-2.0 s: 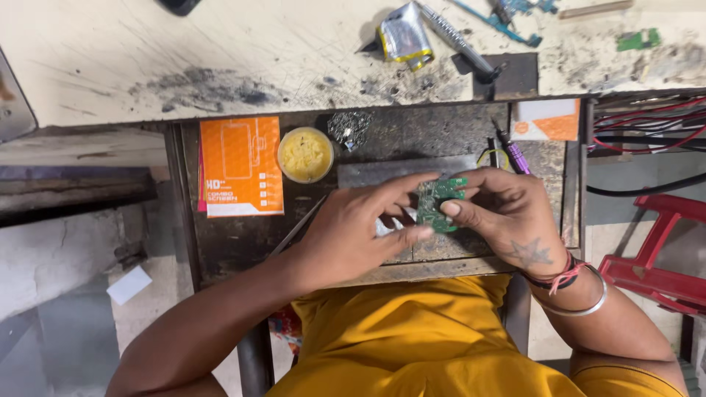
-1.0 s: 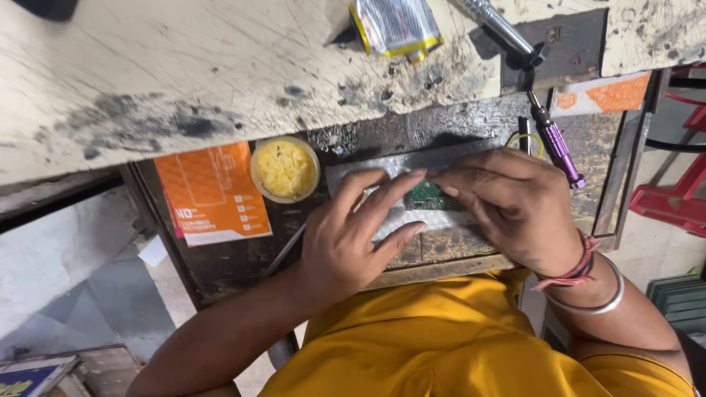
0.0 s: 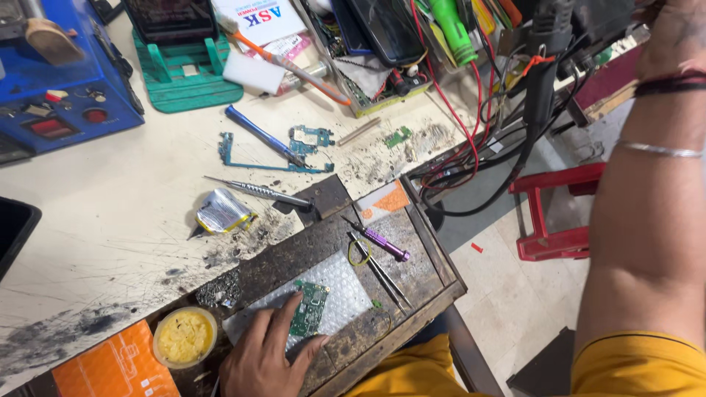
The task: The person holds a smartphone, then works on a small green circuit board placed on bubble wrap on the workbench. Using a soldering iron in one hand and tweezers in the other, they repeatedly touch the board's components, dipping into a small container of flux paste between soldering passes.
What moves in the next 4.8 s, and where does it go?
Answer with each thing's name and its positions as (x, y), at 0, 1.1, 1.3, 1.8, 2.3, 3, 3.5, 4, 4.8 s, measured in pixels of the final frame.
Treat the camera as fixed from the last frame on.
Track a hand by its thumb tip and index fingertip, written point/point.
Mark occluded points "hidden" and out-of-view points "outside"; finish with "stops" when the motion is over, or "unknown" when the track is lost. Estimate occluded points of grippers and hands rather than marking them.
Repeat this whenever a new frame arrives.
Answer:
small green circuit board: (308, 308) (313, 307) (314, 309) (316, 313) (318, 333) (310, 330) stops
green-handled soldering iron: hidden (528, 258) (457, 272) (434, 270) (423, 325) outside outside (411, 389) (424, 283)
left hand: (320, 343)/(299, 290) (324, 347)/(303, 288) (328, 340)/(305, 284) (336, 354)/(302, 282) (336, 365)/(307, 302) (327, 361)/(311, 302) (311, 360)/(299, 306) (321, 354)/(302, 308) outside
right hand: outside (564, 256)/(539, 254) (478, 284)/(467, 268) (453, 275)/(446, 265) (440, 329)/(423, 313) outside outside (392, 396)/(382, 380) (435, 291)/(432, 271)

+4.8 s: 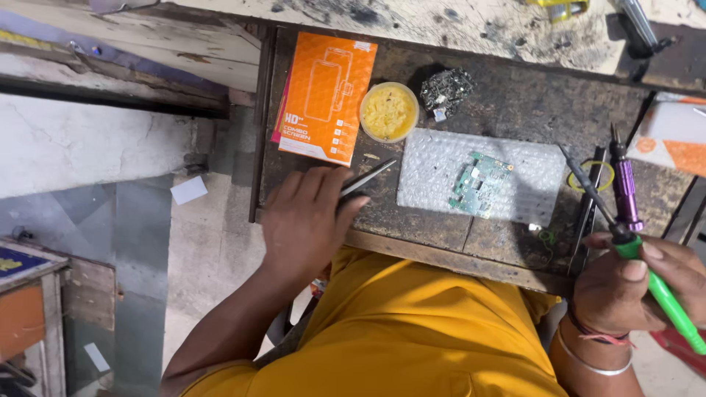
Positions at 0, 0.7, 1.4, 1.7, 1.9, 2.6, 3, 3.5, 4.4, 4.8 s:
green-handled soldering iron: (630, 249) (617, 240) (613, 236) (615, 234) (613, 234) (611, 231) stops
silver metal tweezers: (364, 179) (357, 191) (340, 186) (349, 124) (354, 120) (362, 118) (359, 115) (363, 117) (358, 113) (360, 111)
left hand: (367, 203)/(350, 176) (344, 205)/(336, 191) (364, 189)/(363, 178) (372, 126)/(367, 115) (378, 120)/(373, 111) (387, 119)/(380, 110) (382, 117)/(377, 110) (386, 116)/(379, 111) stops
right hand: (640, 266)/(654, 247) (623, 252)/(625, 239) (620, 248)/(620, 239) (620, 244)/(629, 241) (617, 246)/(627, 238) (619, 243)/(619, 235) (619, 241)/(616, 230) stops

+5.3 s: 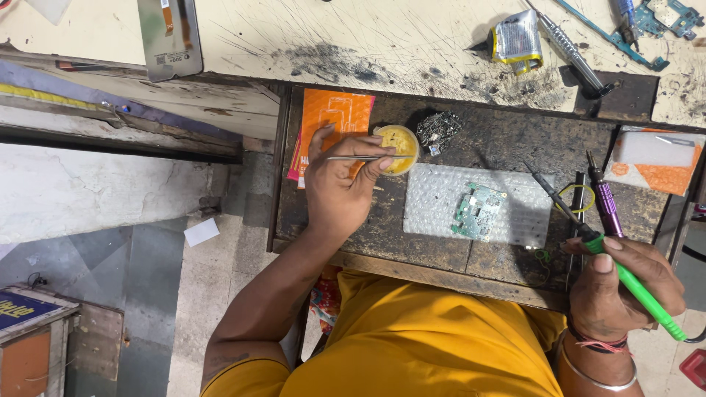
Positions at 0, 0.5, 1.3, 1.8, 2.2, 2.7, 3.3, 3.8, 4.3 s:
small green circuit board: (478, 211) (478, 211) (481, 214) (484, 199) (484, 198) (477, 205) (475, 207) (485, 199) (485, 199)
green-handled soldering iron: (597, 245) (598, 251) (518, 241) (523, 223) (519, 217) (519, 232) (510, 208) (538, 219) (557, 216)
silver metal tweezers: (368, 157) (356, 174) (415, 235) stops
bubble wrap sheet: (478, 205) (478, 205) (478, 205) (478, 205) (478, 205) (475, 214) (466, 213) (467, 212) (480, 197)
left hand: (392, 157)/(384, 154) (380, 169)/(376, 166) (435, 235)/(435, 231) (435, 237)/(435, 231) (436, 235)/(436, 229) (436, 233)/(437, 226) (440, 235)/(437, 228) (436, 233)/(435, 225) (434, 232)/(435, 226)
right hand: (603, 254)/(602, 247) (607, 259)/(609, 248) (486, 258)/(503, 255) (479, 252)/(499, 237) (470, 250)/(498, 230) (477, 250)/(499, 239) (473, 248)/(491, 220) (479, 266)/(515, 226) (476, 254)/(536, 218)

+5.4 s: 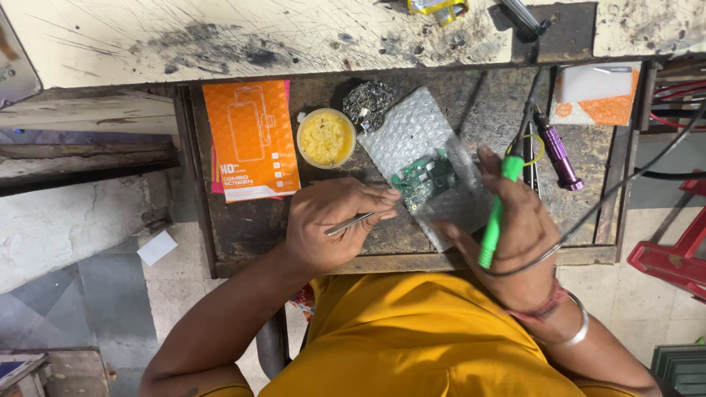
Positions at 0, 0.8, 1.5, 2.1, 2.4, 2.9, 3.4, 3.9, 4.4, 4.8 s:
small green circuit board: (425, 180) (425, 180) (418, 170) (412, 166) (412, 165) (411, 165) (411, 167) (413, 168) (412, 174) (408, 175)
green-handled soldering iron: (512, 168) (493, 194) (523, 242) (501, 246) (498, 243) (496, 243) (495, 242) (489, 241) (487, 213) (479, 197)
silver metal tweezers: (364, 216) (362, 214) (380, 208) (375, 208) (374, 210) (372, 210) (373, 209) (370, 207) (367, 189) (373, 180)
bubble wrap sheet: (426, 168) (412, 171) stops
left hand: (392, 210)/(386, 205) (389, 207)/(384, 203) (405, 200)/(405, 194) (397, 201)/(397, 195) (393, 203)/(397, 197) (389, 204)/(394, 196) (392, 201)/(394, 197) (391, 198)/(391, 197) (385, 181)/(388, 182) (388, 174)/(391, 173)
right hand: (442, 225)/(489, 178) (460, 222)/(480, 207) (530, 246)/(541, 236) (510, 246)/(512, 235) (507, 242)/(509, 234) (505, 243)/(508, 233) (501, 245)/(503, 236) (498, 244)/(500, 236) (494, 214)/(494, 200) (473, 168)/(494, 145)

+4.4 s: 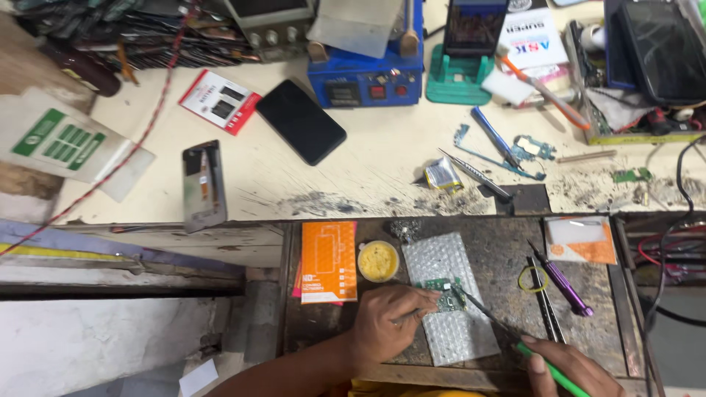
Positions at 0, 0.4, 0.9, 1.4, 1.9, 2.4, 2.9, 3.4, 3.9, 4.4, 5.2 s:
green-handled soldering iron: (525, 350) (519, 338) (510, 291) (509, 293) (514, 324) (522, 342) (516, 354) (539, 378) (530, 385) (526, 380) (525, 376)
silver metal tweezers: (410, 313) (416, 306) (421, 299) (418, 298) (414, 324) (406, 322) (402, 315) (413, 329) (415, 338) stops
left hand: (426, 308)/(428, 308) (428, 302)/(430, 301) (435, 298)/(428, 295) (435, 298)/(430, 293) (434, 319)/(433, 314) (432, 314)/(425, 310) (425, 306)/(417, 305) (439, 323)/(431, 318) (433, 329)/(437, 323) stops
right hand: (532, 351)/(529, 337) (508, 308)/(523, 288) (467, 291)/(459, 257) (474, 310)/(478, 268) (485, 361)/(499, 329) (487, 366)/(505, 345) (496, 360)/(501, 358) (546, 388)/(546, 372) (536, 392)/(538, 378) (535, 386)/(533, 372) (531, 381)/(529, 371)

